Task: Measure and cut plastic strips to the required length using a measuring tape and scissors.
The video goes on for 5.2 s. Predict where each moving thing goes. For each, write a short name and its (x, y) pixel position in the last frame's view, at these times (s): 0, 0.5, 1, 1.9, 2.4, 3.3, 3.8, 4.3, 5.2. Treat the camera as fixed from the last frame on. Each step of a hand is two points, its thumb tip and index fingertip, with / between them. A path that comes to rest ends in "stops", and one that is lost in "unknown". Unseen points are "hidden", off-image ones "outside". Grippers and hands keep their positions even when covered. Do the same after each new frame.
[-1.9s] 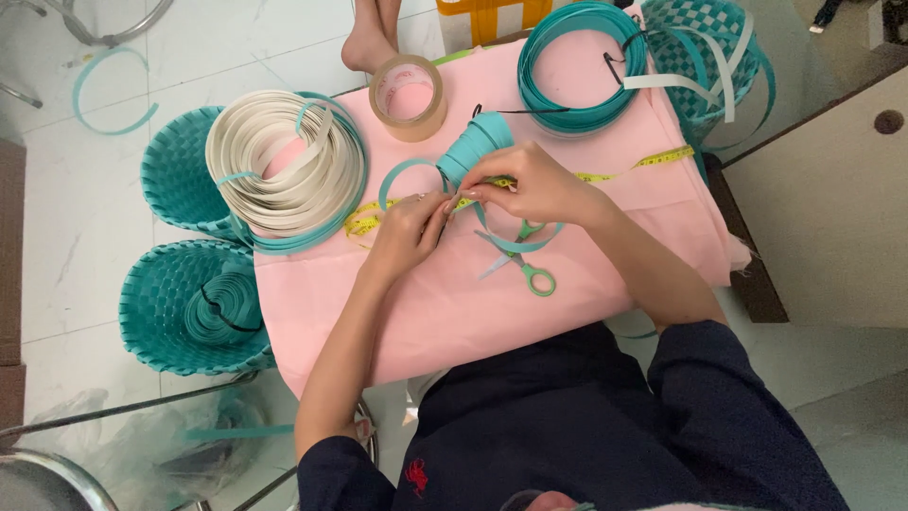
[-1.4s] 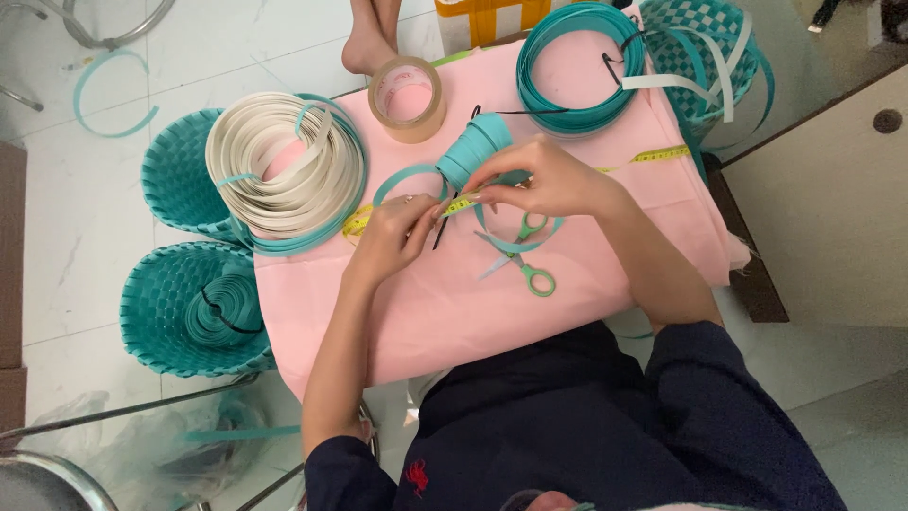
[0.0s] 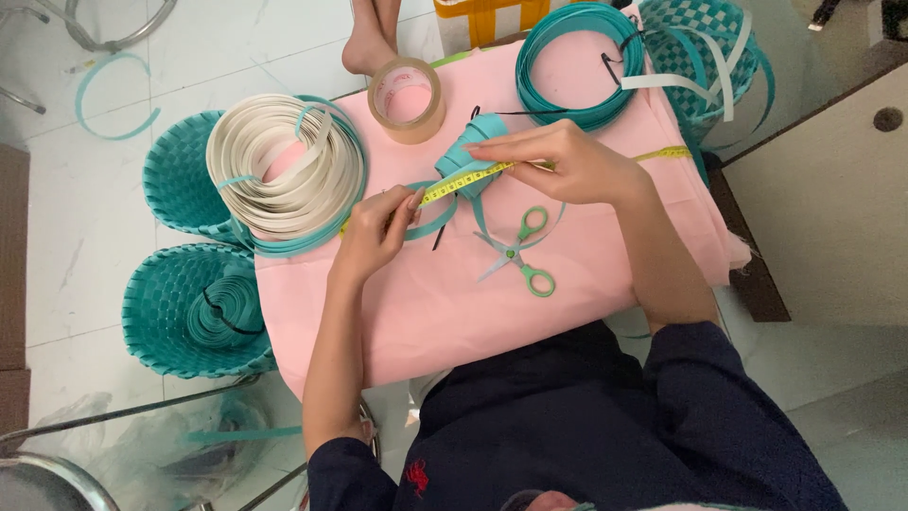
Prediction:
yellow measuring tape: (463, 182) (468, 171) (459, 210) (459, 192) (460, 190) (461, 187) (454, 203) (470, 208) (483, 191)
left hand: (414, 197)/(422, 215) (412, 195)/(420, 212) (437, 213)/(443, 220) (419, 201)/(425, 213) (420, 201)/(423, 213) (415, 199)/(423, 203) (410, 188)/(423, 151) (449, 214)/(464, 219) (443, 214)/(459, 215)
right hand: (504, 165)/(473, 155) (519, 146)/(488, 130) (475, 198)/(479, 218) (487, 178)/(479, 174) (491, 175)/(483, 170) (492, 168)/(476, 111) (475, 191)/(458, 125) (470, 203)/(445, 153) (529, 278)/(524, 265)

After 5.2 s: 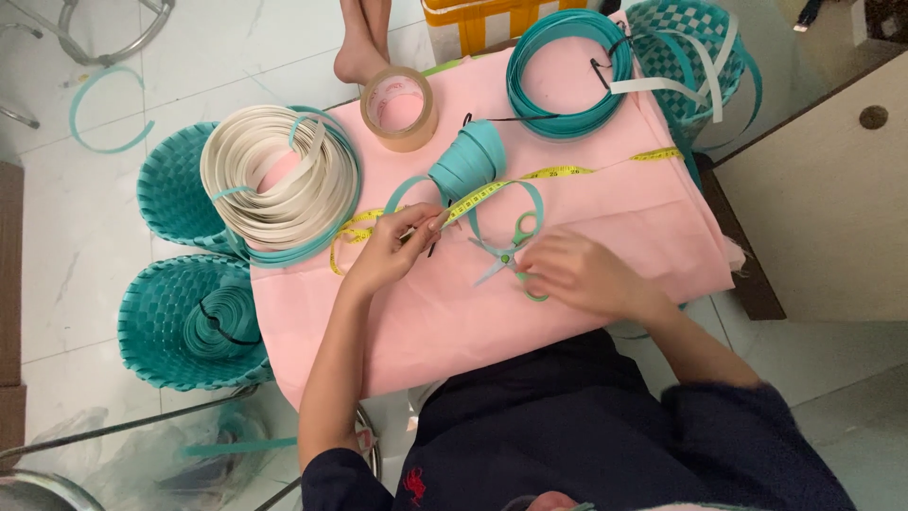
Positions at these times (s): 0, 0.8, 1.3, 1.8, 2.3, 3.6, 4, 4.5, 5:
yellow measuring tape: (474, 197) (474, 198) (465, 192) (474, 202) (476, 199) (474, 199) (495, 225) stops
green-handled scissors: (508, 260) (517, 290) (504, 263) (488, 255) stops
left hand: (435, 221)/(451, 222) (437, 221)/(453, 222) (428, 219)/(444, 216) (436, 223)/(454, 228) (434, 223)/(454, 226) (435, 220)/(454, 227) (426, 213)/(441, 201) (447, 229)/(462, 233) (448, 230)/(464, 235)
right hand: (522, 283)/(516, 270) (533, 300)/(518, 278) (506, 299)/(494, 258) (481, 293)/(476, 257) (478, 288)/(474, 251) (476, 286)/(480, 262) (476, 289)/(484, 269) (480, 288)/(482, 261) (480, 294)/(483, 260)

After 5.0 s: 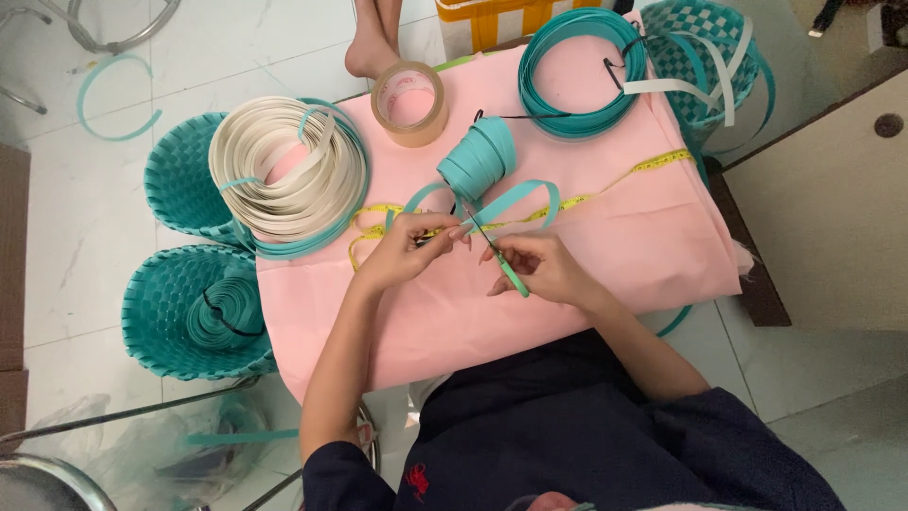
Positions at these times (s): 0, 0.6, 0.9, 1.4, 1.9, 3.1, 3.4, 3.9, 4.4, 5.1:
left hand: (457, 229)/(473, 235) (463, 230)/(477, 237) (465, 232)/(479, 240) (465, 232)/(479, 240) (466, 233)/(476, 240) (482, 236)/(490, 242) (479, 241)/(489, 246) (464, 226)/(474, 225) (443, 204)/(444, 205) (390, 187)/(405, 185)
right hand: (486, 294)/(490, 259) (486, 290)/(493, 261) (484, 290)/(494, 261) (486, 293)/(494, 261) (486, 289)/(495, 263) (487, 287)/(497, 259) (490, 283)/(495, 257) (476, 278)/(494, 243) (481, 284)/(484, 220) (497, 279)/(487, 218)

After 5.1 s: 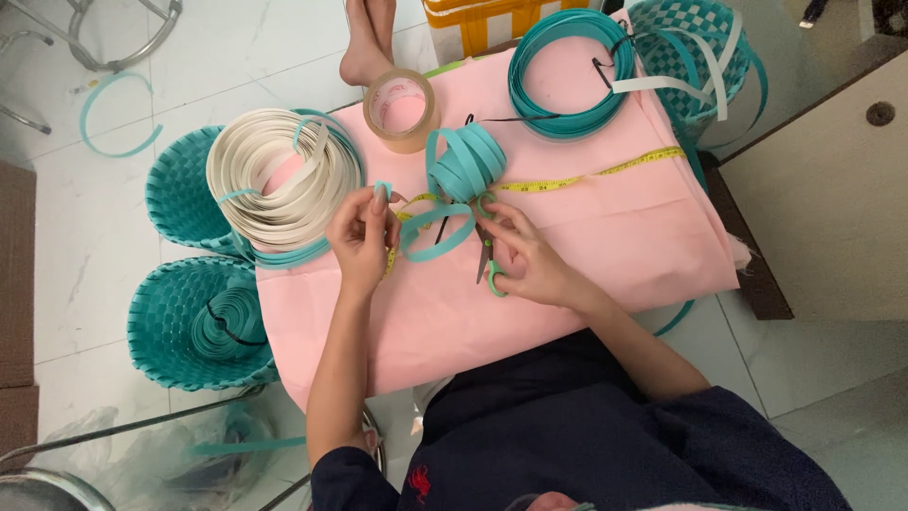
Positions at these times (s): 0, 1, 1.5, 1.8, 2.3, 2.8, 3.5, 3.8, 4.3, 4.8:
single curled turquoise strip: (433, 230) (419, 270) (452, 300) (523, 215) (580, 176) stops
bunch of light turquoise strips: (312, 253) (312, 253) (312, 253) (312, 253) (312, 253) (312, 253) (312, 253) (291, 256) stops
left hand: (378, 196)/(392, 194) (343, 285)/(354, 284) (372, 277)/(382, 281) (397, 259)/(378, 228) (343, 232)/(334, 216) (349, 234)/(348, 222) (356, 233)/(352, 217) (356, 235)/(352, 221) (372, 237)/(363, 230) (370, 241)/(362, 234)
right hand: (490, 282)/(477, 222) (492, 280)/(481, 261) (482, 272)/(466, 292) (556, 225)/(547, 227) (598, 196)/(586, 201) (588, 199)/(576, 204) (581, 200)/(569, 204) (578, 201)/(567, 204) stops

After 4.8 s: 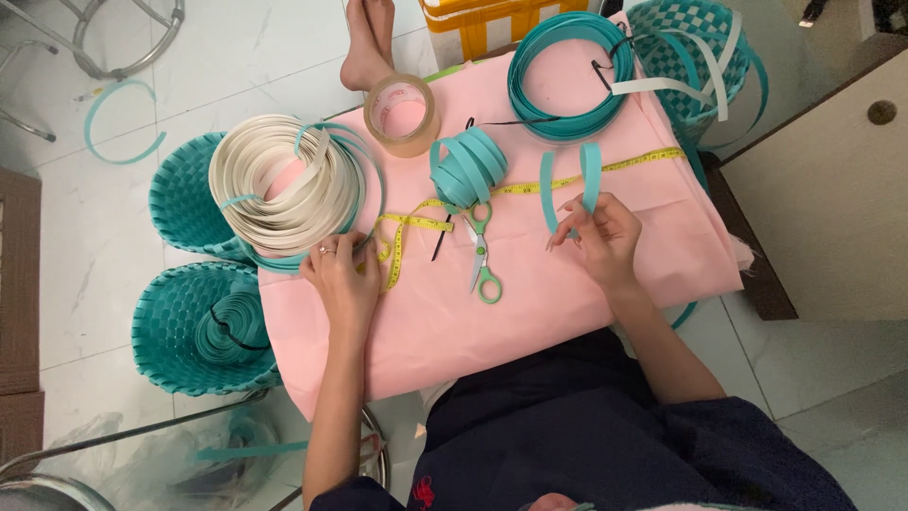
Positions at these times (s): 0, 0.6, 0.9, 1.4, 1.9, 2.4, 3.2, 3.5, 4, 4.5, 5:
single curled turquoise strip: (582, 180) (581, 181) (581, 182) (580, 181) (581, 181) (580, 181) (581, 182) (580, 182) (582, 182) (578, 184) (486, 105)
bunch of light turquoise strips: (295, 264) (298, 266) (298, 266) (304, 268) (304, 267) (304, 267) (305, 268) (305, 269) (363, 225) (365, 201) (389, 133)
left hand: (371, 247)/(363, 240) (368, 247)/(365, 245) (371, 247)/(366, 244) (375, 250)/(370, 245) (376, 250)/(368, 244) (375, 249)/(370, 247) (375, 247)/(369, 245) (375, 245)/(370, 246) (371, 237)/(356, 216) (368, 237)/(361, 226) (417, 175)/(450, 169)
right hand: (575, 208)/(566, 210) (572, 208)/(564, 210) (572, 207)/(562, 211) (571, 207)/(560, 210) (572, 207)/(562, 210) (571, 206)/(561, 211) (570, 209)/(561, 213) (570, 208)/(560, 212) (571, 208)/(561, 210) (564, 209)/(555, 214) (463, 144)/(453, 162)

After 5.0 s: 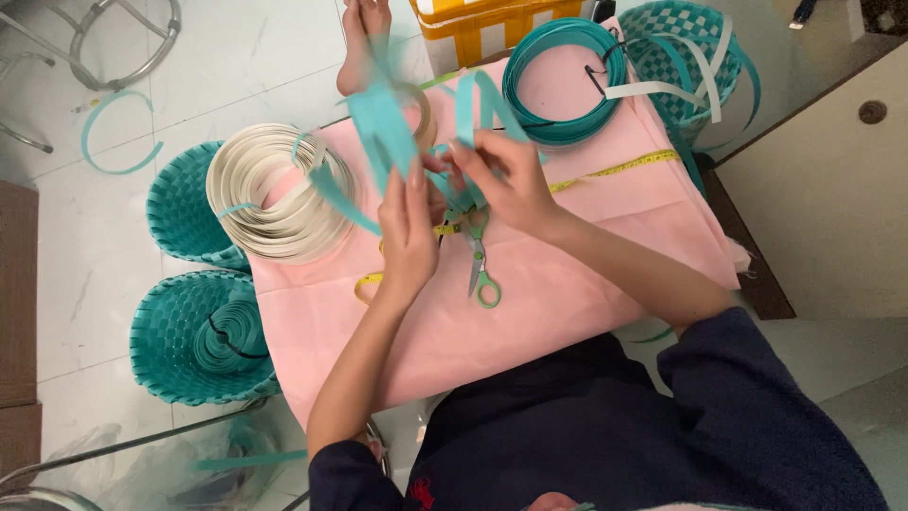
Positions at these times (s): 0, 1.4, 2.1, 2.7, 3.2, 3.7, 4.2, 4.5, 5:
bunch of light turquoise strips: (380, 135) (543, 81) (565, 73) (565, 86) (605, 103) (622, 104) (627, 95) (513, 116) (452, 92)
left hand: (411, 177)/(443, 171) (495, 239)/(485, 236) (490, 223)/(489, 219) (465, 198)/(447, 209) (419, 180)/(400, 194) (382, 176)/(361, 188) (393, 178)/(373, 165) (480, 228)/(458, 199) (487, 196)/(491, 200)
right hand: (455, 146)/(446, 164) (565, 138)/(538, 175) (622, 115)/(596, 162) (613, 141)/(588, 182) (674, 156)/(640, 197) (713, 152)/(661, 192) (694, 143)/(665, 188) (541, 166)/(527, 199) (478, 88)/(469, 124)

